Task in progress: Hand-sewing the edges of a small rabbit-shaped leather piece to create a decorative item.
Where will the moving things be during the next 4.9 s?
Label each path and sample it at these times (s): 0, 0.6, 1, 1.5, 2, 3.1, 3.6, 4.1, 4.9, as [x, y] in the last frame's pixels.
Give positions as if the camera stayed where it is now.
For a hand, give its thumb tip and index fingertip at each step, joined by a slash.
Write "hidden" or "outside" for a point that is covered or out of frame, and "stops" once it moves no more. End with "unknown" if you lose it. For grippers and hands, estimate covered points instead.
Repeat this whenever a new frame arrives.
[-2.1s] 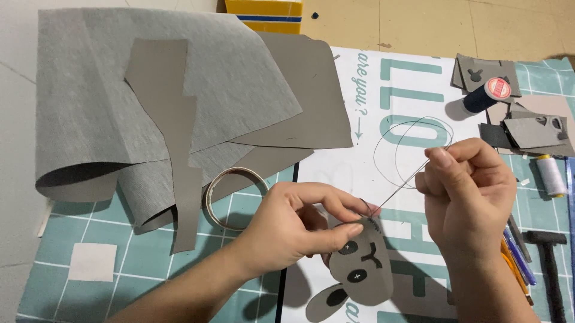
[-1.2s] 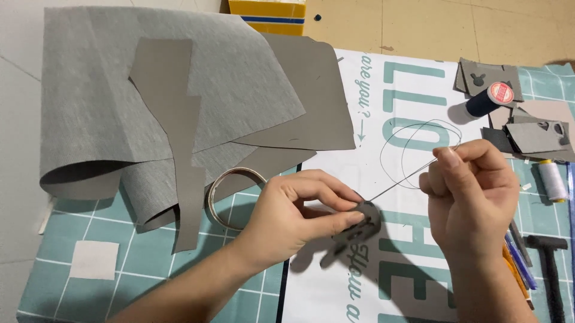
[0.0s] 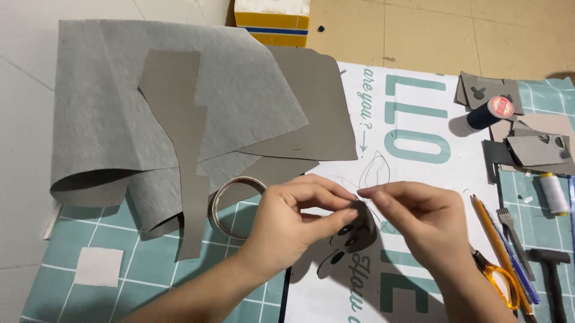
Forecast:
gray rabbit-shaped leather piece: [353, 230] [351, 236] [358, 252] [361, 259] [365, 267] [368, 278] [350, 229] [351, 234] [352, 233]
sewing needle with black thread: [363, 190] [366, 193] [369, 194] [387, 198] [394, 195] [399, 187] [356, 201] [357, 208] [357, 208]
left hand: [353, 214]/[349, 212] [352, 217]/[350, 208] [355, 226]/[362, 197] [361, 229]/[364, 212] [367, 237]/[372, 222] [371, 252]/[378, 235] [340, 206]/[343, 197] [349, 200]/[351, 205] [341, 193]/[350, 203]
right hand: [374, 195]/[366, 196] [368, 203]/[368, 207] [368, 203]/[379, 217] [389, 197]/[396, 207] [398, 190]/[404, 194] [400, 179]/[407, 189] [364, 206]/[359, 208] [358, 216]/[358, 223] [361, 215]/[363, 223]

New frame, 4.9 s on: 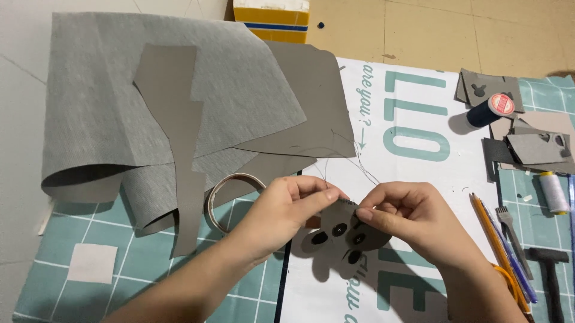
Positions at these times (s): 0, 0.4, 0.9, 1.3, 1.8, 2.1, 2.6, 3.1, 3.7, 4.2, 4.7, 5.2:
gray rabbit-shaped leather piece: [350, 231] [348, 237] [334, 241] [335, 237] [333, 249] [338, 248] [343, 226] [347, 210] [346, 213] [346, 213] [361, 226] [345, 249]
sewing needle with black thread: [356, 205] [352, 205] [357, 174] [360, 196] [366, 198] [376, 189] [376, 221] [393, 236] [383, 253] [381, 256] [380, 251] [370, 232]
left hand: [339, 190]/[349, 200] [346, 197]/[340, 211] [346, 210]/[347, 210] [343, 206]/[349, 207] [351, 218]/[358, 222] [355, 223]/[361, 224] [351, 216]/[354, 217] [346, 220]/[354, 235] [353, 228]/[348, 247] [343, 231]/[351, 248] [347, 237]/[363, 233] [354, 238]/[357, 237]
right hand: [360, 213]/[361, 221] [356, 210]/[354, 217] [374, 190]/[375, 183] [362, 197]/[371, 207] [367, 200]/[374, 205] [391, 195]/[386, 176] [397, 214]/[390, 218] [420, 222]/[401, 231] [398, 245]/[389, 242] [390, 247]/[387, 241] [394, 242]/[390, 234] [384, 213]/[374, 226]

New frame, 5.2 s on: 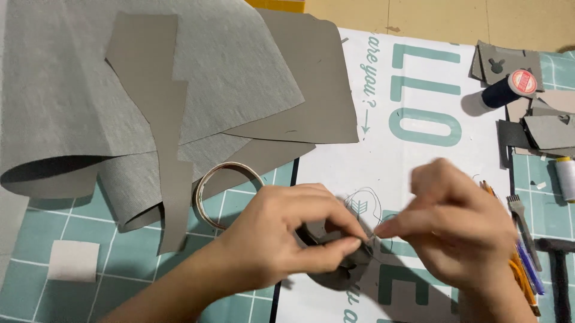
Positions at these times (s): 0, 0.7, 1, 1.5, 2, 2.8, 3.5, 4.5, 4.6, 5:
gray rabbit-shaped leather piece: [346, 256] [329, 270] [325, 259] [330, 254] [311, 238] [316, 245] [339, 255] [343, 259] [342, 258] [341, 264]
sewing needle with black thread: [374, 233] [360, 229] [354, 214] [353, 212] [360, 188] [323, 162] [354, 206] [354, 216] stops
left hand: [357, 243]/[360, 242] [352, 231]/[350, 232] [344, 215]/[342, 218] [349, 214]/[344, 217] [328, 194]/[325, 200] [322, 192]/[305, 206] [347, 216]/[334, 221] [347, 214]/[334, 224] [348, 213]/[336, 224] [345, 222]/[338, 230]
right hand: [391, 212]/[379, 226] [362, 225]/[368, 231] [359, 211]/[354, 209] [361, 209]/[358, 213] [399, 187]/[397, 202] [367, 187]/[372, 166] [359, 215]/[356, 216] [374, 206]/[364, 222] [378, 206]/[370, 223] [375, 225]/[370, 235]

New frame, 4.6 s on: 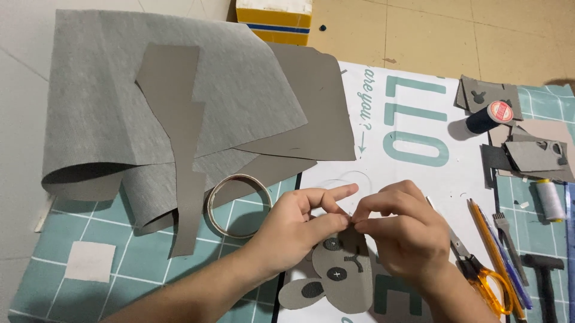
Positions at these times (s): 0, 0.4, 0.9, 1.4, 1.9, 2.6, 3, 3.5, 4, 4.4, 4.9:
gray rabbit-shaped leather piece: [341, 260] [340, 265] [334, 259] [324, 280] [328, 260] [329, 290] [325, 264] [328, 268] [316, 289] [325, 284] [333, 286]
sewing needle with black thread: [353, 222] [353, 223] [380, 205] [411, 206] [396, 241] [391, 201] [411, 203] [434, 207] [414, 196] [397, 188] [387, 238]
left hand: [346, 219]/[336, 229] [343, 228]/[337, 234] [345, 220]/[336, 227] [351, 245]/[337, 250] [341, 218]/[337, 224] [354, 251]/[343, 250] [339, 230]/[331, 234] [340, 233]/[330, 236] [346, 254]/[341, 257] [350, 247]/[340, 249] [356, 252]/[344, 252]
right hand: [373, 213]/[365, 228] [370, 229]/[365, 237] [399, 198]/[401, 200] [445, 172]/[469, 155] [432, 187]/[426, 181] [376, 207]/[389, 191] [394, 223]/[413, 197] [475, 163]/[497, 214] unknown

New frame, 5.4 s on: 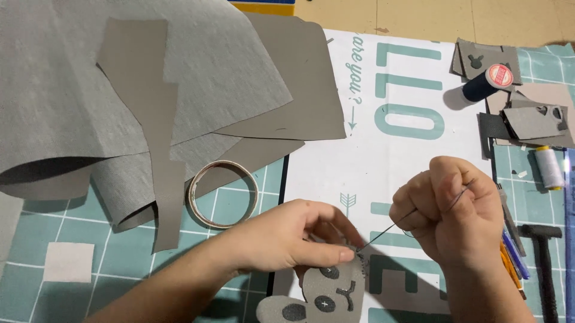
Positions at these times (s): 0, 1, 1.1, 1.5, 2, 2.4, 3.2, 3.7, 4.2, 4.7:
gray rabbit-shaped leather piece: [332, 289] [338, 277] [338, 278] [342, 282] [341, 283] [340, 285] [330, 277] [326, 243] [328, 237] [334, 189]
sewing needle with black thread: [397, 223] [408, 208] [409, 206] [426, 201] [439, 200] [443, 198] [430, 191] [347, 206] [342, 201] [361, 162]
left hand: [352, 256]/[361, 248] [351, 243]/[366, 237] [352, 244]/[365, 237] [352, 249]/[361, 242] [352, 252]/[362, 247] [352, 256]/[364, 250] [345, 247]/[355, 246] [331, 212]/[344, 214] [332, 205]/[324, 207] [324, 182]/[305, 145]
right hand: [449, 180]/[452, 208] [449, 164]/[470, 194] [428, 171]/[479, 191] [456, 150]/[503, 182] [498, 139]/[526, 180] [503, 133]/[527, 177] [469, 126]/[506, 158] [353, 208]/[352, 212] [348, 206]/[346, 210] [361, 160]/[356, 169]

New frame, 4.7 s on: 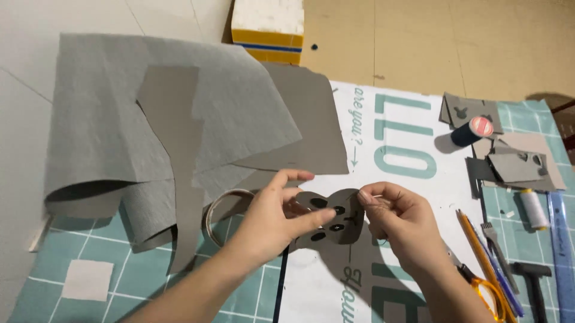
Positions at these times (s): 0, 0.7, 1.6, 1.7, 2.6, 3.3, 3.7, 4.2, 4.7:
gray rabbit-shaped leather piece: [340, 219] [309, 206] [328, 191] [326, 190] [326, 198] [325, 206] [326, 208] [322, 212] [320, 208]
sewing needle with black thread: [363, 196] [395, 195] [357, 214] [356, 212] [355, 223] [352, 225] stops
left hand: [332, 212]/[315, 179] [309, 192]/[306, 185] [319, 198]/[307, 157] [320, 202]/[315, 170] [311, 184]/[298, 199] [317, 184]/[276, 211] [308, 179]/[327, 184] [301, 170]/[319, 182] [294, 165]/[321, 180]
right hand: [363, 195]/[359, 203] [423, 185]/[425, 163] [361, 205]/[361, 207] [360, 205]/[361, 207] [355, 211]/[357, 217] [354, 215]/[356, 221] stops

